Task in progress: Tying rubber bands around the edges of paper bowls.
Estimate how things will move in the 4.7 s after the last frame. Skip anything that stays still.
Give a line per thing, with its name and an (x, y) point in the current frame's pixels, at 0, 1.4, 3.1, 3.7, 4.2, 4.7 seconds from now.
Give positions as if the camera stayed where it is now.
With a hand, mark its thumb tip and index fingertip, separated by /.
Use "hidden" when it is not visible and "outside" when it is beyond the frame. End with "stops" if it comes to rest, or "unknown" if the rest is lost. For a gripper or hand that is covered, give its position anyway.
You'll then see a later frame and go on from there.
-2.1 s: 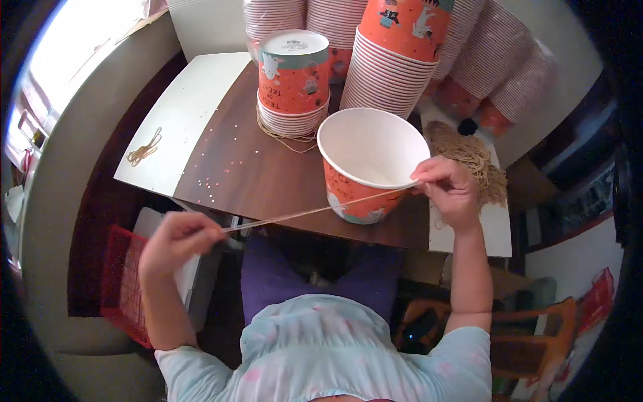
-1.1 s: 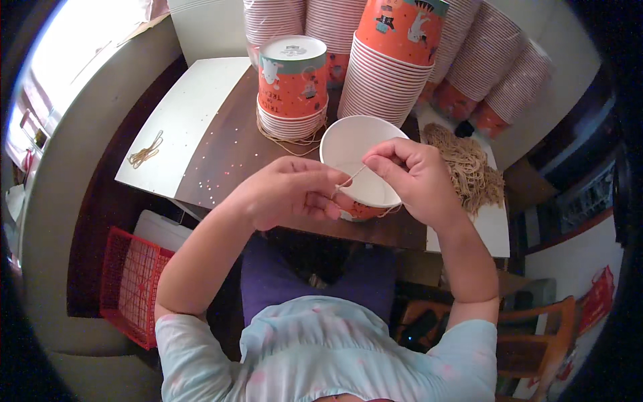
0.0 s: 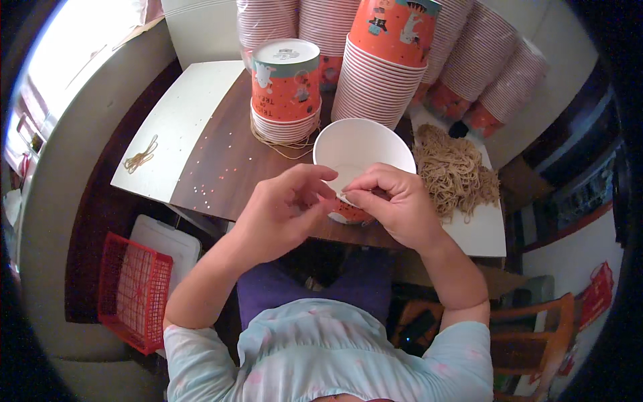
orange printed paper bowl: (362, 161) (347, 180) (347, 200) (349, 202) (346, 203) (352, 203)
tan string band: (344, 198) (375, 228) (385, 248) (387, 250) (380, 255) (396, 252)
left hand: (328, 208)/(333, 174) (303, 152)/(308, 140) (319, 156)/(337, 146) (303, 152)/(331, 149) (318, 163)/(323, 159) (325, 163)/(320, 160)
right hand: (351, 196)/(348, 193) (384, 156)/(385, 153) (388, 172)/(391, 171) (390, 173)/(392, 172) (389, 169)/(391, 168) (387, 167)/(394, 164)

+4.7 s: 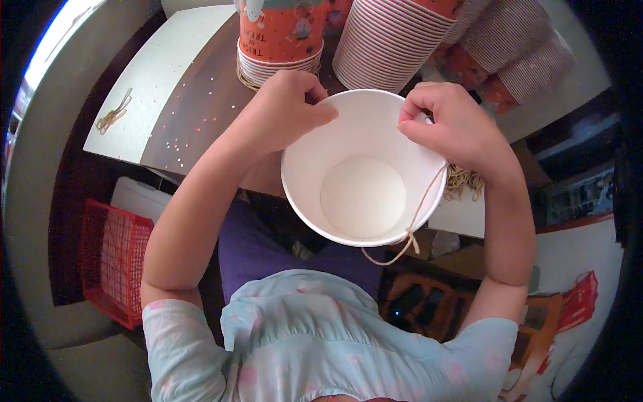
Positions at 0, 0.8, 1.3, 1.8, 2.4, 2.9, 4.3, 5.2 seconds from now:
orange printed paper bowl: (364, 168) (382, 165) (385, 162) (382, 166) (380, 168) (375, 170) (378, 134) (372, 131)
tan string band: (411, 233) (340, 121) (433, 182) (402, 155) (358, 121) (326, 127) (366, 162) (363, 117)
left hand: (329, 113)/(322, 109) (311, 111)/(320, 119) (338, 106)/(320, 109) (336, 131)/(323, 104) (312, 117)/(315, 121) (299, 125)/(308, 112) (291, 153)/(296, 154) (338, 134)/(335, 129)
right hand: (410, 126)/(417, 124) (350, 121)/(353, 125) (374, 101)/(377, 99) (370, 106)/(372, 105) (349, 127)/(348, 125) (342, 127)/(337, 127) (371, 202)/(370, 151) (393, 101)/(390, 107)

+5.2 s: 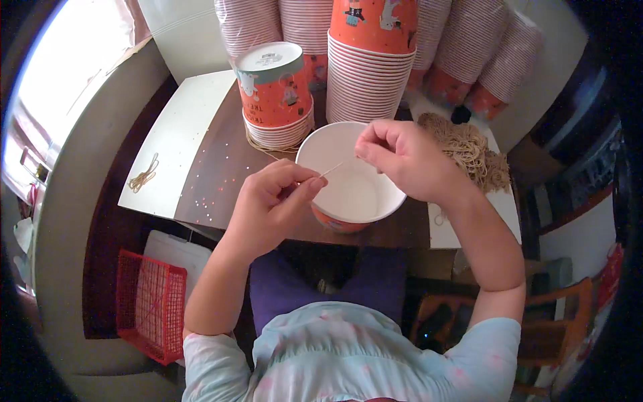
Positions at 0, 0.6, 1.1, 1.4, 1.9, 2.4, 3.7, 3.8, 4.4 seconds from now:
orange printed paper bowl: (350, 177) (350, 177) (350, 177) (350, 177) (357, 176) (356, 192) (358, 197) (358, 197) (361, 189)
tan string band: (338, 167) (322, 179) (324, 179) (324, 178) (346, 133) (354, 155) (308, 175) stops
left hand: (319, 184)/(318, 180) (314, 179)/(318, 188) (313, 173)/(322, 186) (318, 184)/(316, 186) (322, 189)/(300, 144) (312, 186)/(304, 166) (296, 179)/(302, 169) (296, 179)/(303, 170) (303, 182)/(302, 177)
right hand: (358, 149)/(360, 154) (327, 183)/(323, 175) (332, 180)/(329, 173) (330, 184)/(329, 175) (344, 140)/(344, 138) (342, 161)/(347, 159) (319, 174)/(322, 176) (318, 175)/(322, 175) (313, 179)/(316, 172)

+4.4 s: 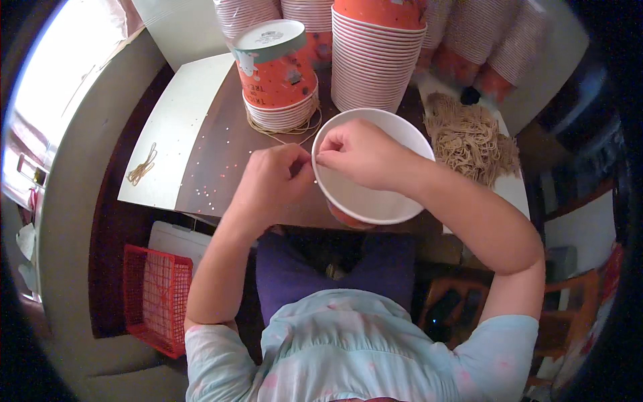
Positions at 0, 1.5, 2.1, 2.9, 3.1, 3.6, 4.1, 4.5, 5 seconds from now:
orange printed paper bowl: (371, 173) (361, 161) (331, 161) (288, 159) (289, 159) (283, 165) (287, 162) (293, 158) (294, 156)
tan string band: (314, 159) (326, 198) (324, 219) (307, 215) (312, 215) (313, 216) (313, 214) (308, 210) (308, 208)
left hand: (309, 167)/(307, 161) (322, 205)/(322, 197) (323, 227)/(317, 225) (308, 225)/(299, 223) (311, 226)/(305, 221) (310, 230)/(308, 221) (305, 230)/(302, 223) (301, 224)/(297, 217) (302, 220)/(297, 212)
right hand: (320, 163)/(323, 156) (347, 204)/(346, 196) (346, 228)/(345, 221) (325, 213)/(312, 214) (328, 210)/(318, 211) (328, 213)/(317, 214) (331, 204)/(320, 209) (330, 212)/(335, 201) (327, 214)/(330, 210)

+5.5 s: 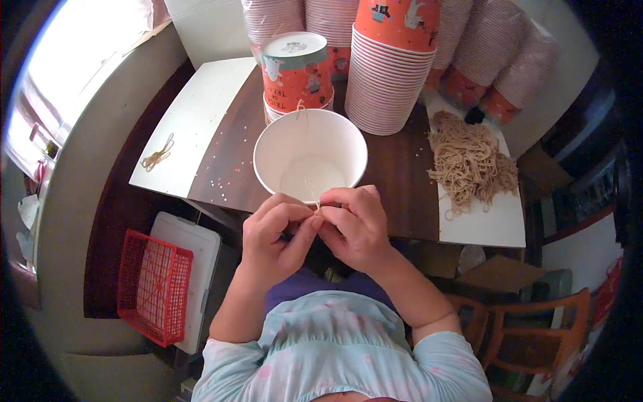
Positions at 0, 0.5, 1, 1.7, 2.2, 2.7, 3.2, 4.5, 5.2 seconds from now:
orange printed paper bowl: (310, 159) (321, 162) (315, 154) (251, 43) (301, 61) (298, 68) stops
orange printed paper bowl: (398, 24) (398, 24) (398, 24) (398, 24) (398, 24) (394, 3) outside (350, 164) (350, 164)
tan string band: (318, 206) (308, 193) (339, 188) hidden hidden hidden hidden (463, 109) (477, 71)
left hand: (317, 217)/(312, 215) (282, 178)/(293, 186) (340, 245)/(333, 242) (254, 96)/(198, 51) (308, 89)/(265, 54) (400, 74)/(344, 31) (403, 60)/(355, 21) (338, 184)/(340, 160) (401, 106)/(401, 96)
right hand: (316, 225)/(318, 209) (322, 213)/(329, 209) (350, 137)/(353, 125) (299, 47)/(312, 15) (313, 81)/(334, 58) outside unknown

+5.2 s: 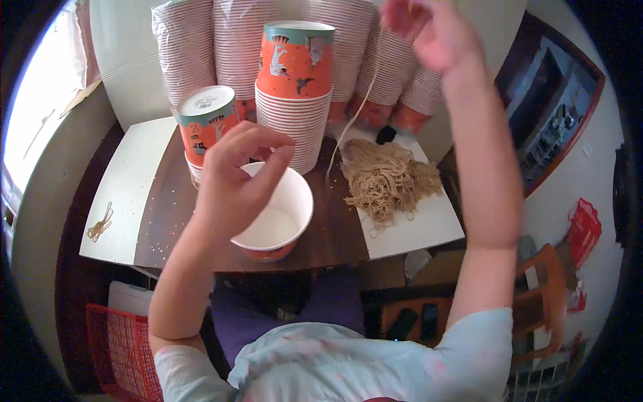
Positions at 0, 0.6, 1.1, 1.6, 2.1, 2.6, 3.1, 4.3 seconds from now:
orange printed paper bowl: (269, 211) (269, 211) (269, 211) (269, 211) (269, 211) (269, 211) (282, 210) (292, 206)
tan string band: (365, 98) (340, 228) (312, 267) (308, 260) (309, 260) (307, 264) (349, 134) (329, 237)
left hand: (289, 153)/(288, 144) (340, 258)/(337, 246) (311, 299)/(310, 301) (295, 300)/(293, 302) (293, 294)/(299, 298) (295, 302)/(298, 291) (238, 229)/(243, 225) (264, 241)/(255, 230)
right hand: outside (356, 236)/(342, 233) (331, 305)/(324, 255) (304, 297)/(300, 292) (309, 297)/(307, 291) (315, 297)/(316, 292) (360, 137)/(360, 135) (272, 228)/(273, 226)

